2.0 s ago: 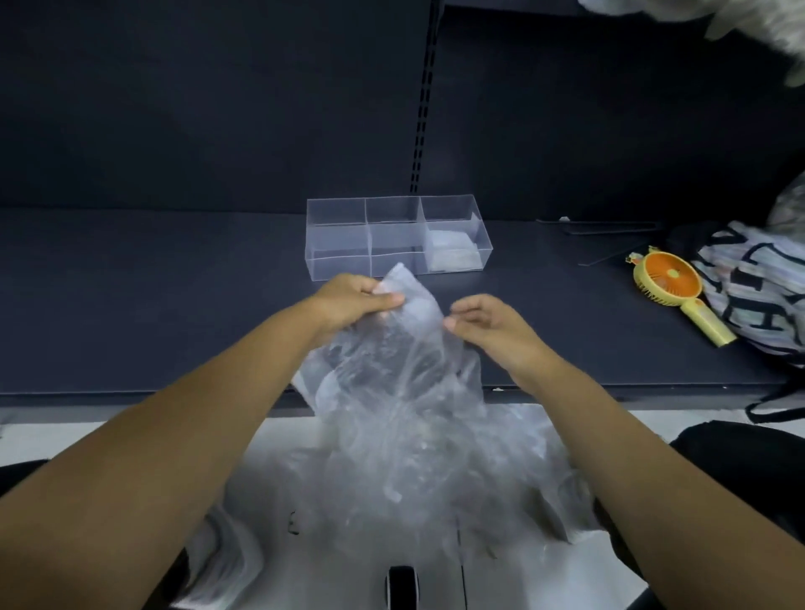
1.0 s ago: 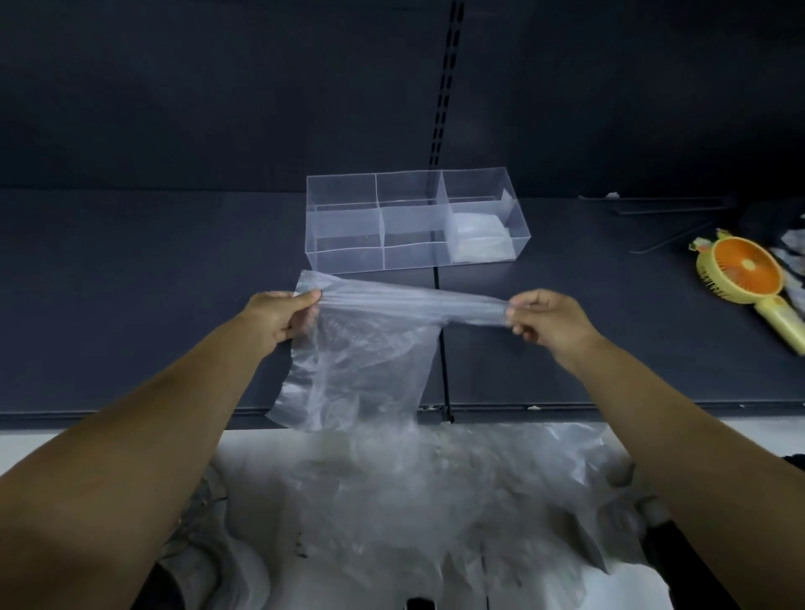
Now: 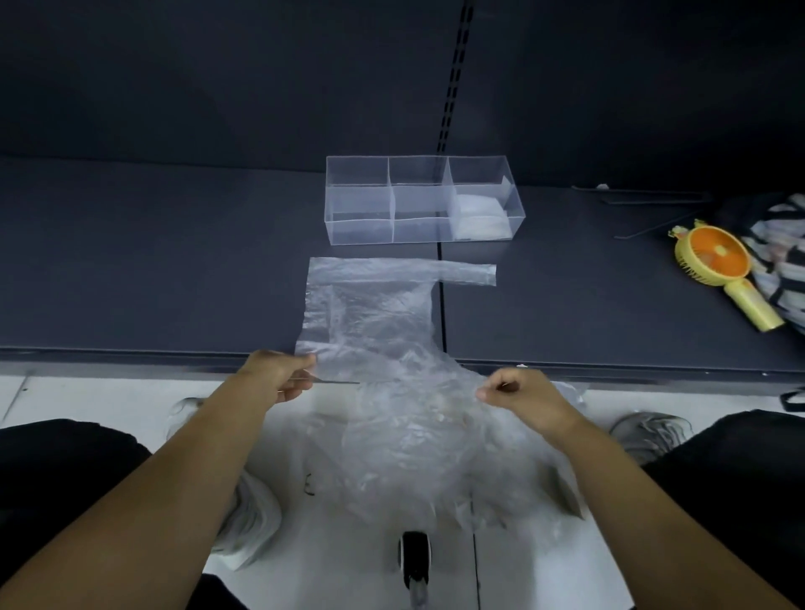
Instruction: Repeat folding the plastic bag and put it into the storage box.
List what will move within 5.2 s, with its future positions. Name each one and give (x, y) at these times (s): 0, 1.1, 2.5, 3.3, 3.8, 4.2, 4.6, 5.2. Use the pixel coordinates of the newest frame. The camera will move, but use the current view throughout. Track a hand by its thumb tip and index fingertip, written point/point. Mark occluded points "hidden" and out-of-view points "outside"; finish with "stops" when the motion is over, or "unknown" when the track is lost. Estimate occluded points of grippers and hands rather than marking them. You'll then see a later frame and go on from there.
clear plastic bag: (375, 325) (383, 324) (391, 321) (387, 320) (391, 316) (388, 320) (385, 320) (396, 301)
left hand: (320, 357)/(312, 366) (319, 358)/(316, 364) (332, 365)/(328, 376) (316, 355)/(312, 386) (344, 312)/(332, 274) (347, 306)/(325, 276) (388, 407)/(389, 359) (329, 304)/(329, 301)
right hand: (474, 395)/(482, 398) (508, 403)/(495, 393) (536, 345)/(524, 350) (566, 347)/(567, 355) (343, 307)/(352, 280) (485, 314)/(507, 288) (465, 377)/(464, 363) (518, 291)/(519, 298)

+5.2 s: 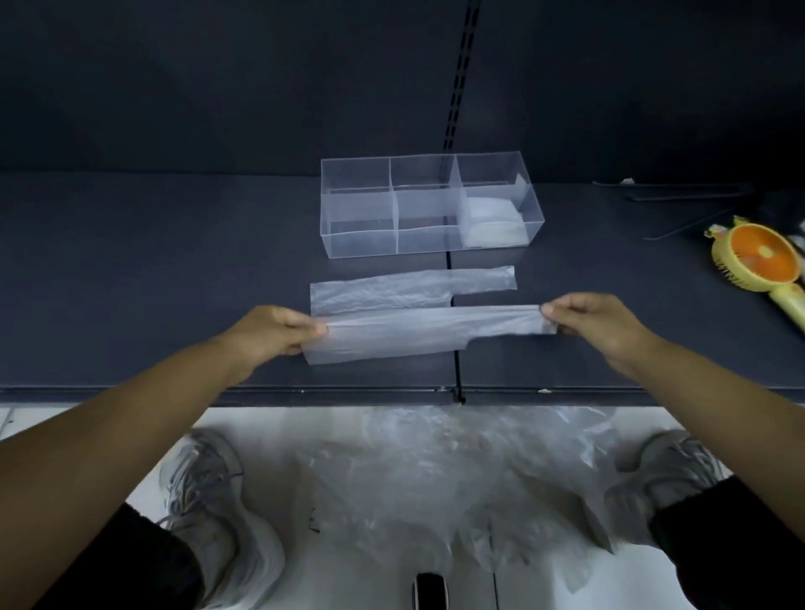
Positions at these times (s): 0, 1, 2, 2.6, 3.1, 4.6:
clear plastic bag: (402, 325) (390, 307) (390, 306) (400, 306) (397, 315) (409, 308)
left hand: (327, 330)/(328, 327) (377, 323)/(354, 281) (403, 355)/(380, 298) (390, 342)/(392, 329) (341, 324)/(340, 328) (389, 351)/(368, 318)
right hand: (541, 309)/(542, 317) (510, 265)/(520, 272) (452, 349)/(453, 330) (451, 330)/(457, 312) (437, 320)/(436, 324) (467, 310)/(482, 271)

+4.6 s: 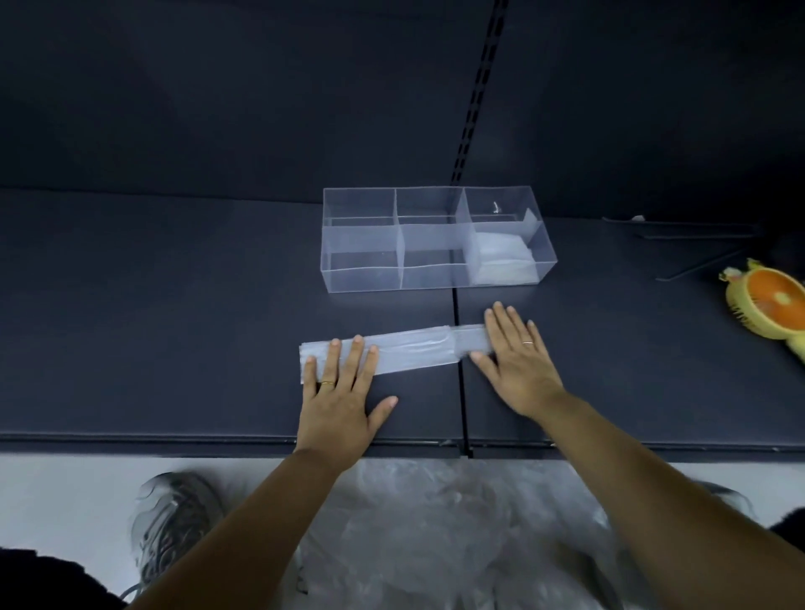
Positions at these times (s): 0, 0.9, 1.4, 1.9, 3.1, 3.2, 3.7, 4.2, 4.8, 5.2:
clear plastic bag: (413, 348) (440, 394) (423, 383) (423, 393) (417, 384) (421, 380) (415, 381) (410, 378) (472, 328) (508, 242)
left hand: (391, 397)/(369, 357) (518, 452)/(487, 378) (431, 377)/(444, 383) (352, 345)/(357, 336) (384, 363)/(392, 355) (418, 383)/(418, 359) (426, 403)/(395, 343) (432, 408)/(375, 344) (457, 331)/(454, 313) (418, 381)/(394, 353)
right hand: (474, 351)/(490, 309) (536, 421)/(541, 410) (453, 388)/(455, 395) (463, 415)/(469, 402) (434, 387)/(438, 385) (433, 386)/(437, 382) (443, 386)/(454, 382) (427, 385)/(433, 384) (490, 323)/(497, 325) (528, 233)/(534, 233)

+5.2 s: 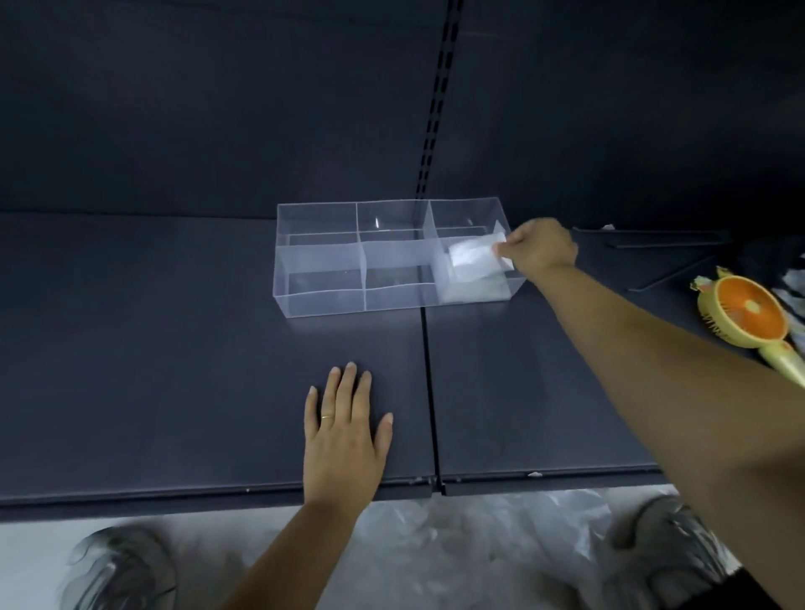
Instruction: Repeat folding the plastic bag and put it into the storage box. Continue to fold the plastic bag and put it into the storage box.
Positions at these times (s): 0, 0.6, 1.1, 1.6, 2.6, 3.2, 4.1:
clear plastic bag: hidden hidden hidden (444, 550) (430, 579) (539, 576) (539, 534)
left hand: (384, 413)/(359, 381) (384, 412)/(360, 383) (384, 415)/(363, 372) (365, 434)/(403, 437) (275, 444)/(256, 441) (375, 495)/(374, 501) (462, 499)/(442, 452)
right hand: (498, 247)/(504, 247) (453, 261)/(454, 280) (432, 497)/(444, 520) (480, 455)/(480, 508) (546, 532)/(545, 514) (601, 452)/(598, 466) (620, 462)/(600, 466)

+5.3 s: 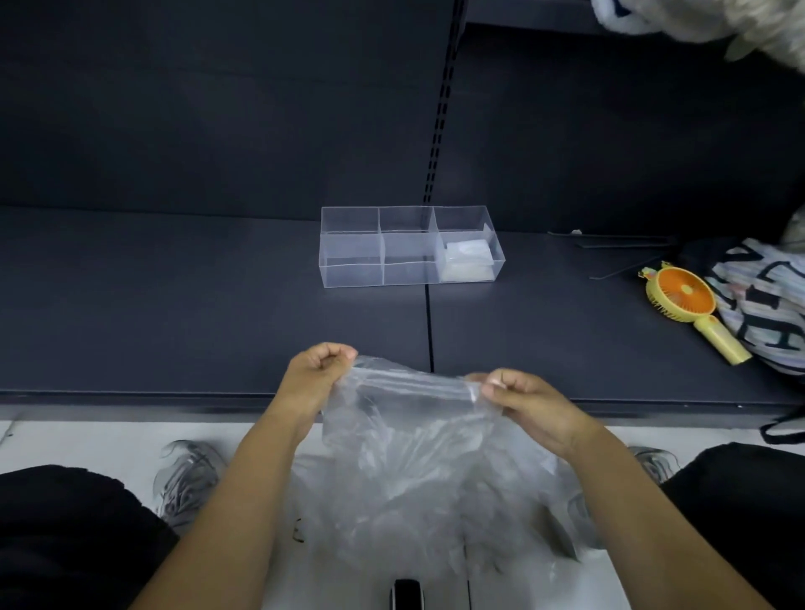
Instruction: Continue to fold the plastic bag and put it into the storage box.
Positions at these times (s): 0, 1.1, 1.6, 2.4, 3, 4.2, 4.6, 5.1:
clear plastic bag: (409, 428) (369, 346) (379, 317) (365, 318) (392, 341) (388, 343) (395, 348) (392, 351)
left hand: (352, 350)/(358, 355) (321, 285)/(323, 291) (320, 283)/(320, 293) (339, 339)/(343, 349) (328, 383)/(332, 390) (313, 393)/(320, 399) (317, 369)/(320, 356) (341, 350)/(316, 319)
right hand: (479, 390)/(485, 399) (457, 352)/(458, 373) (523, 290)/(522, 286) (414, 349)/(414, 350) (510, 377)/(513, 373) (518, 376)/(521, 374) (486, 359)/(486, 335) (454, 358)/(480, 336)

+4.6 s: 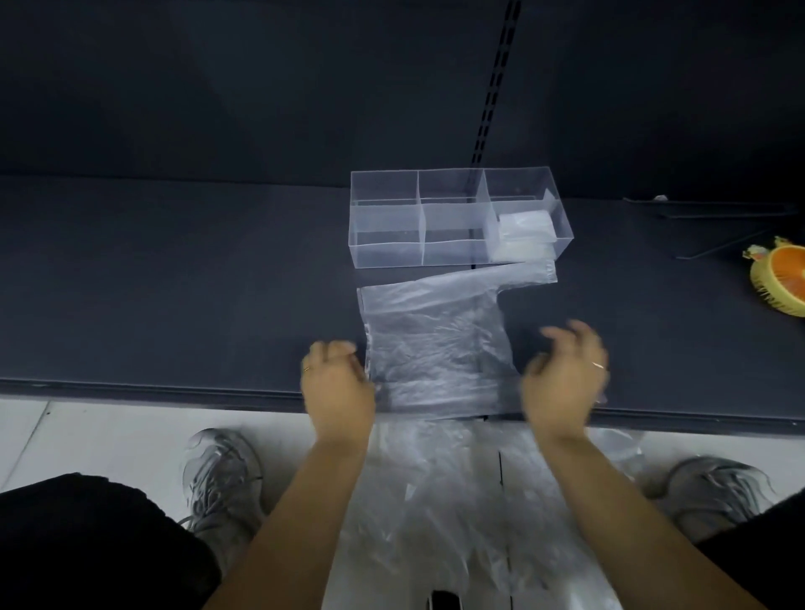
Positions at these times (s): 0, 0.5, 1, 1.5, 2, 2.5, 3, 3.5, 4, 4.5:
clear plastic bag: (438, 346) (432, 346) (432, 341) (427, 339) (422, 339) (428, 310) stops
left hand: (348, 368)/(351, 352) (374, 345)/(346, 306) (406, 312)/(386, 276) (441, 419)/(429, 363) (346, 382)/(350, 387) (350, 274)/(350, 288) (374, 264)/(355, 272) (377, 305)/(385, 289) (391, 328)/(372, 275) (413, 360)/(409, 298)
right hand: (547, 362)/(548, 333) (506, 357)/(537, 330) (455, 304)/(472, 271) (467, 406)/(475, 357) (548, 402)/(547, 409) (553, 295)/(554, 310) (545, 291)/(545, 305) (501, 291)/(501, 274) (455, 314)/(476, 282) (479, 344)/(482, 344)

